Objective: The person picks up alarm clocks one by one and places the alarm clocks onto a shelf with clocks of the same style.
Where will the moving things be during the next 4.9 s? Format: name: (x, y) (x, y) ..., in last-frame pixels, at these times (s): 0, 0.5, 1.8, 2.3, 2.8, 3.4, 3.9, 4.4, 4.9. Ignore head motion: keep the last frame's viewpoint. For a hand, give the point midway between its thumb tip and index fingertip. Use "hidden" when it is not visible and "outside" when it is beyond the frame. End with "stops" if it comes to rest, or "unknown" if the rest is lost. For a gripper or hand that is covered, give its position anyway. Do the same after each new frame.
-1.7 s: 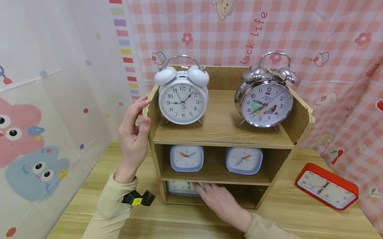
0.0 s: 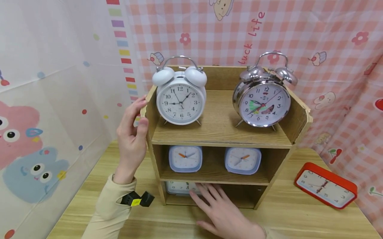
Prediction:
right hand: (192, 204) (197, 213) (320, 170) (318, 167) (314, 168) (313, 171) (314, 172) (317, 174) (313, 180)

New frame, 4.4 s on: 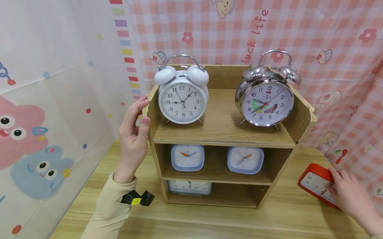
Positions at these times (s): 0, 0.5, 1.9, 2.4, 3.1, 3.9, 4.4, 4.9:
red rectangular alarm clock: (327, 187) (327, 189) (290, 220) (265, 229) (235, 219) (229, 206) (228, 203) (228, 200)
right hand: (321, 175) (317, 181) (281, 218) (257, 224) (230, 215) (227, 199) (227, 197) (226, 195)

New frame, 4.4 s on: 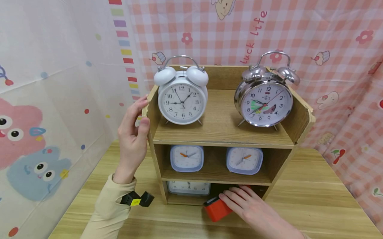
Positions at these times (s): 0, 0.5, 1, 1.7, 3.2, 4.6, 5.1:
red rectangular alarm clock: (228, 203) (227, 200) (227, 199) (227, 196) (235, 197) (234, 191) (234, 191)
right hand: (226, 197) (225, 195) (225, 191) (224, 189) (232, 188) stops

